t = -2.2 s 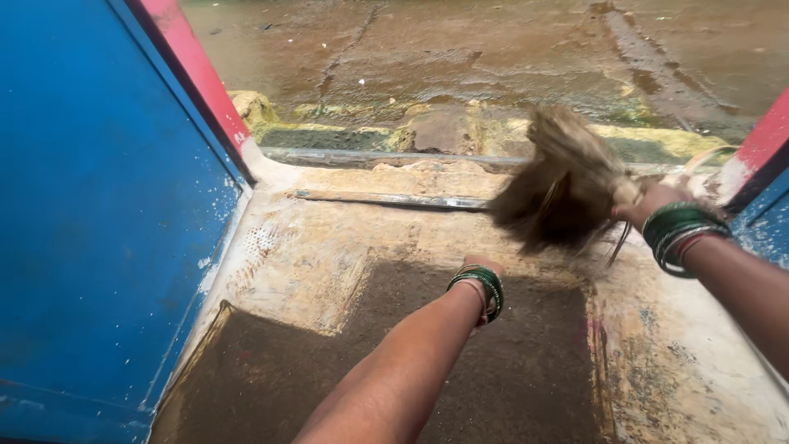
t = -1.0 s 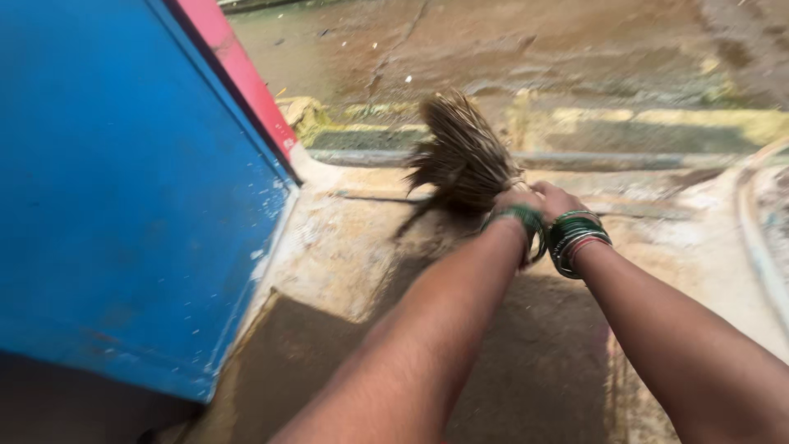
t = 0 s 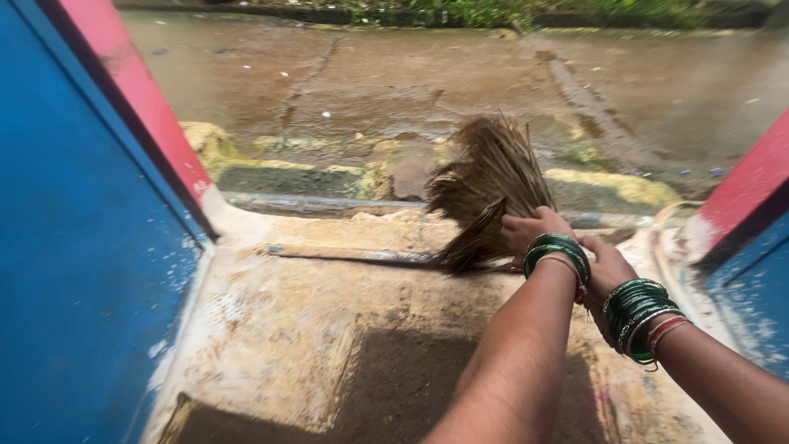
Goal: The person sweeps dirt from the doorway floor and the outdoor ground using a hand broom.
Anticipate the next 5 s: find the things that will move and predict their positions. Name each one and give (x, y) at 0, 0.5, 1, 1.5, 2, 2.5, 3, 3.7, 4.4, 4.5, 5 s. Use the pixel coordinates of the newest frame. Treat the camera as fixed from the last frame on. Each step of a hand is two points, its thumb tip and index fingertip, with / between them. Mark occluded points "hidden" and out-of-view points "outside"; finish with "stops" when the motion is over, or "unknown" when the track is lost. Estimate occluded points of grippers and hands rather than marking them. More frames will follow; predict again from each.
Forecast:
straw hand broom: (512, 203) (493, 175) (536, 238) (462, 190) (492, 144) (400, 217) (374, 176) (408, 193) (488, 220) (508, 199) (534, 223)
left hand: (533, 213)/(507, 222) (480, 204)/(472, 220) (492, 241)/(486, 251) (469, 242)/(457, 252) (412, 224)/(397, 235) (373, 232)/(371, 237) (357, 232)/(354, 240) (360, 245)/(354, 249) (482, 247)/(463, 237) (483, 244)/(464, 232) (528, 235)/(514, 237)
right hand: (563, 259)/(567, 242) (523, 221)/(520, 221) (582, 248)/(572, 243) (511, 220)/(501, 207) (493, 194)/(498, 183) (423, 231)/(425, 226) (400, 211)/(393, 203) (403, 217)/(417, 217) (516, 220)/(517, 224) (517, 208)/(528, 199) (567, 221)/(563, 231)

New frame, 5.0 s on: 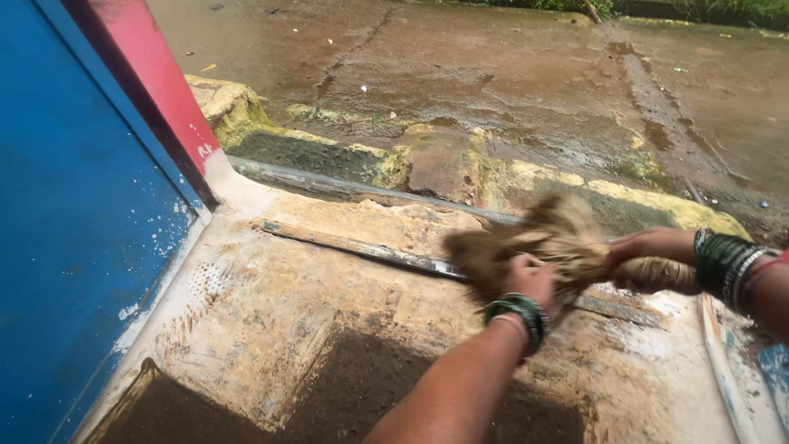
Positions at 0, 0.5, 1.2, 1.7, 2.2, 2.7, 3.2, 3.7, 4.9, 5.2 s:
straw hand broom: (565, 250) (598, 210) (650, 209) (696, 192) (663, 236) (663, 267) (707, 187) (688, 227) (586, 252) (580, 254)
left hand: (553, 263)/(537, 261) (592, 259)/(563, 257) (601, 268)/(604, 276) (627, 271)/(628, 277) (611, 270)/(610, 275) (581, 257)/(581, 262) (624, 267)/(627, 274) (625, 260)/(633, 265) (573, 279)/(572, 286) (576, 303)/(567, 300)
right hand: (606, 257)/(600, 266) (669, 247)/(650, 222) (701, 256)/(701, 211) (707, 264)/(727, 230) (700, 284)/(699, 260) (710, 274)/(701, 249) (731, 259)/(741, 226) (656, 275)/(707, 244) (561, 297)/(598, 273) (553, 296)/(590, 276)

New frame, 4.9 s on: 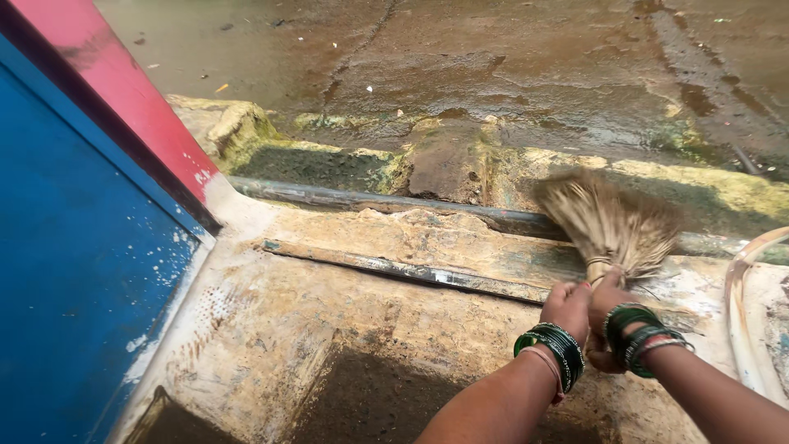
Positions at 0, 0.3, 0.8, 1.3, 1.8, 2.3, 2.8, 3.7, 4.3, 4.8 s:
straw hand broom: (607, 247) (599, 250) (614, 244) (566, 205) (506, 110) (518, 176) (507, 73) (429, 36) (449, 112) (481, 68)
left hand: (585, 283)/(586, 290) (591, 308)/(582, 304) (642, 273)/(628, 271) (527, 208)/(513, 207) (524, 120)/(539, 142) (545, 185)/(533, 212) (497, 187)/(490, 201) (419, 150)/(406, 156) (429, 170)/(432, 178) (461, 157)/(463, 163)
right hand: (580, 298)/(622, 269) (570, 297)/(612, 274) (581, 314)/(607, 265) (576, 230)/(591, 205) (549, 150)/(571, 135) (575, 201)/(586, 186) (527, 127)/(548, 106) (432, 92)/(440, 95) (475, 106)/(471, 107) (506, 85)/(498, 95)

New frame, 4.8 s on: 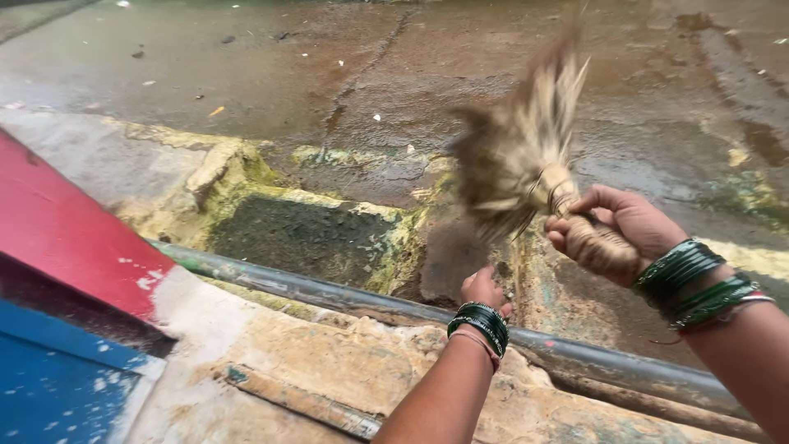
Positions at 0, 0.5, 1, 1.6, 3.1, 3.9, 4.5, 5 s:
straw hand broom: (536, 173) (650, 213) (610, 254) (611, 284) (669, 285) (680, 264) (630, 297) (623, 271)
left hand: (489, 267)/(491, 271) (501, 275)/(501, 281) (533, 277)/(533, 285) (543, 278)/(543, 287) (554, 304)/(547, 312) (559, 306)/(547, 311) (568, 306)/(571, 315) (563, 312)/(561, 318)
right hand: (580, 207)/(562, 216) (643, 233)/(643, 244) (610, 246)/(603, 251) (645, 262)/(632, 267) (661, 269)/(653, 276) (656, 266)/(650, 273) (638, 293)/(638, 305) (641, 280)/(631, 281)

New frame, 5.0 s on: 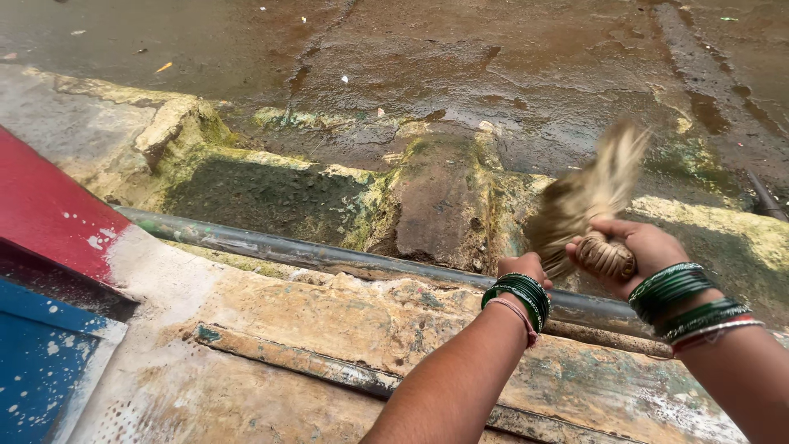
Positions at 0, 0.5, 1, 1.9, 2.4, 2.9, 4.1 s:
straw hand broom: (589, 216) (612, 231) (587, 244) (586, 238) (623, 198) (623, 240) (585, 198)
left hand: (532, 260)/(530, 267) (543, 260)/(544, 263) (546, 253)/(548, 258) (539, 250)/(530, 250) (543, 256)/(534, 258) (537, 257)/(529, 258) (542, 250)/(539, 245)
right hand: (606, 222)/(596, 225) (592, 238)/(601, 255) (606, 237)/(599, 247) (629, 236)/(616, 247) (641, 182)/(631, 194) (649, 229)/(645, 239) (621, 215)/(618, 208)

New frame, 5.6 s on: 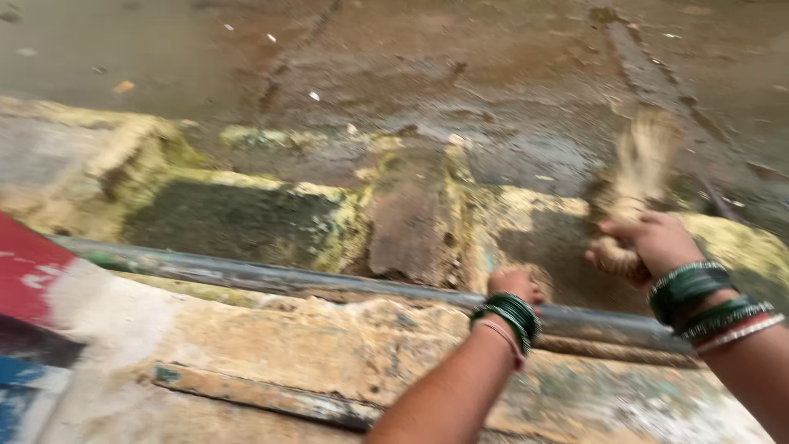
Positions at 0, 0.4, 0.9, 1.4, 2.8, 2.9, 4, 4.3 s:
straw hand broom: (629, 203) (592, 252) (607, 177) (709, 244) (576, 218) (581, 218) (610, 232) (653, 246)
left hand: (525, 272)/(526, 271) (529, 266)/(530, 272) (579, 256)/(584, 258) (585, 275)/(590, 281) (554, 273)/(557, 279) (553, 271)/(556, 276) (549, 267)/(549, 274) (571, 261)/(572, 267)
right hand: (609, 223)/(612, 226) (620, 242)/(616, 249) (678, 211)/(669, 197) (752, 221)/(754, 218) (625, 136)/(658, 134) (625, 149)/(661, 149) (647, 167)/(706, 150) (641, 177)/(678, 145)

